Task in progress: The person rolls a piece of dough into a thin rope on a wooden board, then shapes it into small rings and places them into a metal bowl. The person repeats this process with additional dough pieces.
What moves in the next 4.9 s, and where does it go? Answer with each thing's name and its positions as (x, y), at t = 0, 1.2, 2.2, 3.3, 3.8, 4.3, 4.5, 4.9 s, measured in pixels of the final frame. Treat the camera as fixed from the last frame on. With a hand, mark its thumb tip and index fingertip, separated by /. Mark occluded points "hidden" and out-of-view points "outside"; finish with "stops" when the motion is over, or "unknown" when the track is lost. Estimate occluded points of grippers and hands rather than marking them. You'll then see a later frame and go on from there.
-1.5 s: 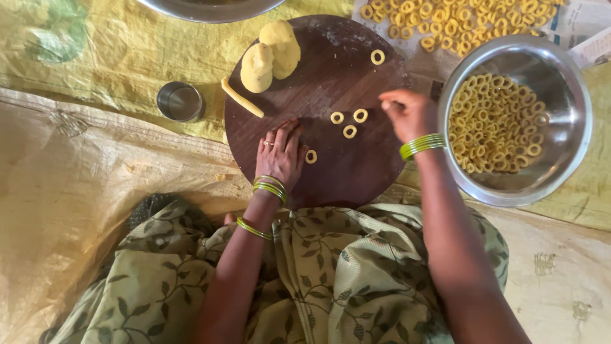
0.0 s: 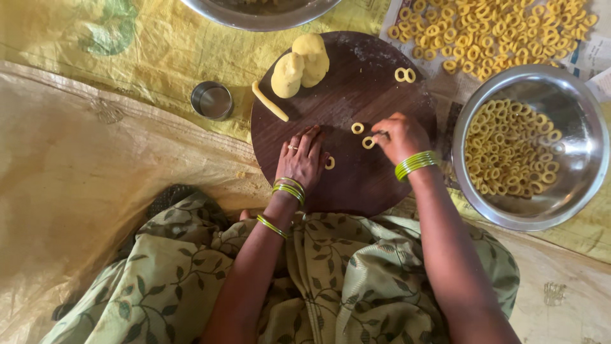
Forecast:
small dough ring: (368, 142) (416, 76) stops
small dough ring: (358, 128) (358, 128) (418, 85) stops
small dough ring: (329, 163) (329, 163) (329, 163) (416, 92) (421, 87) (423, 87) (429, 89) (429, 89)
left hand: (326, 154)/(321, 130) (328, 156)/(320, 132) (328, 153)/(320, 131) (313, 141)/(314, 127) (316, 143)/(314, 128) (317, 144)/(314, 128) (302, 135)/(300, 120) (281, 122)/(283, 92)
right hand: (375, 138)/(375, 130) (384, 104)/(385, 98) (422, 86)/(426, 83) (420, 94)/(426, 90) (428, 89)/(432, 88) (428, 93)/(437, 88) (430, 97)/(437, 93) (440, 104)/(450, 96)

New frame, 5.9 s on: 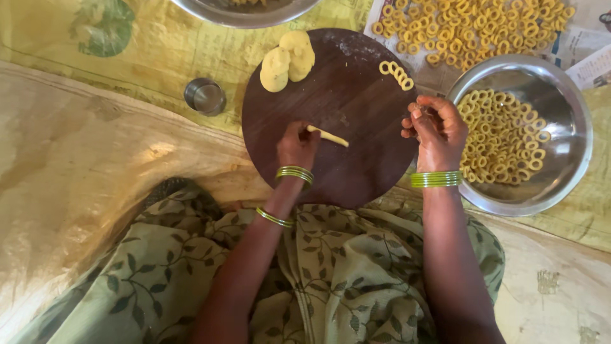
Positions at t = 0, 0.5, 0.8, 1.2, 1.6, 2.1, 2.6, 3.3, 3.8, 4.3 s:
yellow dough rope: (327, 135) (320, 122) (318, 148) (324, 121) (324, 160) (323, 165) (327, 137) (328, 138) (327, 169) (331, 121)
left hand: (319, 130)/(310, 124) (363, 112)/(349, 73) (356, 161)/(343, 122) (375, 99)/(363, 59) (364, 182)/(351, 142) (351, 169)/(337, 128) (362, 101)/(343, 58) (361, 97)/(340, 59) (343, 179)/(322, 145) (359, 83)/(343, 41)
right hand: (416, 110)/(421, 98) (422, 101)/(427, 90) (423, 98)/(428, 90) (431, 99)/(435, 90) (434, 98)/(439, 91) (435, 99)/(439, 92) (430, 95)/(432, 87) (431, 94)/(432, 88) (431, 96)/(431, 90) (426, 93)/(426, 88)

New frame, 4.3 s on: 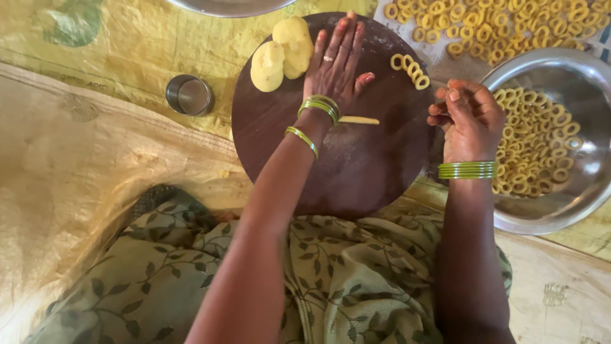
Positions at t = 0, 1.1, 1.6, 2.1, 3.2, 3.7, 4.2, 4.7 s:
yellow dough rope: (342, 119) (334, 166) (338, 153) (333, 186) (330, 112) (334, 147) (335, 122) (335, 167)
left hand: (374, 75)/(357, 25) (350, 153)/(325, 108) (356, 120)/(327, 75) (354, 188)/(333, 146) (355, 94)/(356, 40) (351, 172)/(346, 123) (349, 118)/(332, 68) (347, 193)/(337, 145)
right hand: (454, 90)/(454, 84) (453, 102)/(453, 95) (446, 97)/(445, 92) (446, 96)/(444, 91) (448, 96)/(446, 91) (444, 96)/(441, 92) (449, 98)/(442, 94) (441, 100)/(437, 98)

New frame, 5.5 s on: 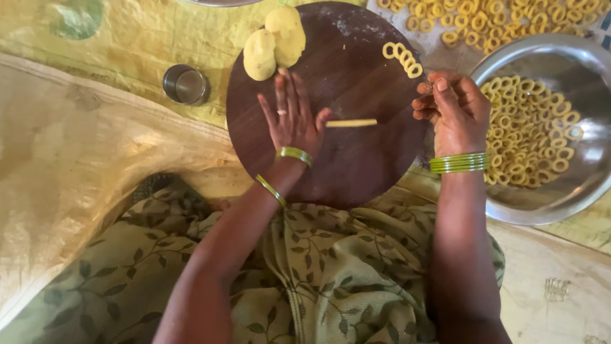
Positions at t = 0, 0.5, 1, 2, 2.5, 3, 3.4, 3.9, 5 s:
yellow dough rope: (328, 124) (325, 154) (317, 149) (305, 142) (318, 121) (314, 146) (319, 116) (314, 139) (326, 127)
left hand: (327, 107)/(292, 75) (327, 164)/(296, 125) (291, 144)/(286, 143) (318, 176)/(314, 129) (340, 137)/(334, 87) (333, 200)/(335, 151) (352, 141)/(348, 88) (355, 184)/(351, 133) (377, 159)/(376, 108)
right hand: (441, 79)/(434, 80) (447, 76)/(437, 79) (440, 80)/(431, 84) (449, 81)/(441, 80) (450, 86)/(441, 83) (449, 83)/(439, 80) (447, 87)/(439, 85) (445, 87)/(437, 87) (456, 89)/(447, 87)

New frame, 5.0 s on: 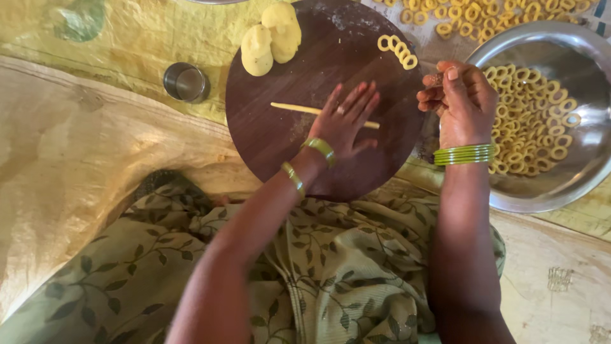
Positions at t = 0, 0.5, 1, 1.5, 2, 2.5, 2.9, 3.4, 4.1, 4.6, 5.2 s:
yellow dough rope: (326, 114) (325, 124) (320, 143) (332, 111) (330, 135) (338, 118) (339, 127) (335, 121) (347, 134) (321, 121) (326, 111)
left hand: (376, 145)/(374, 94) (380, 170)/(377, 118) (363, 207)/(371, 159) (399, 147)/(396, 94) (389, 190)/(394, 140) (369, 95)/(363, 46) (398, 170)/(402, 126) (390, 129)/(380, 83) (307, 137)/(304, 118) (273, 119)/(279, 112) (366, 145)/(362, 103)

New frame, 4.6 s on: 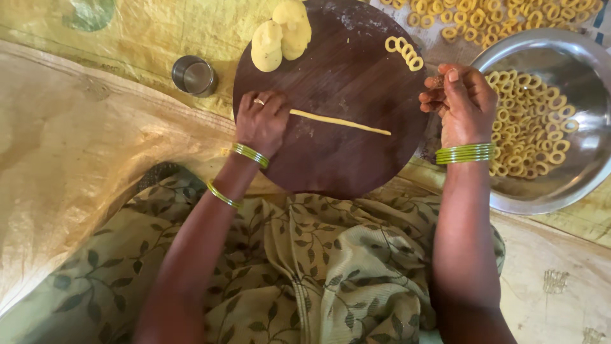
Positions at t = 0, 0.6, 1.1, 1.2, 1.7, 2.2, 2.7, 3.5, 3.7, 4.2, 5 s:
yellow dough rope: (327, 119) (331, 109) (334, 104) (333, 100) (322, 133) (321, 134) (327, 116) (332, 101) (330, 124) (335, 113) (336, 123)
left hand: (281, 115)/(287, 109) (371, 144)/(368, 103) (381, 140)/(374, 95) (381, 137)/(374, 92) (351, 200)/(353, 158) (367, 181)/(365, 138) (378, 150)/(373, 106) (401, 155)/(395, 107) (392, 186)/(389, 137) (403, 169)/(406, 121) (380, 170)/(376, 124)

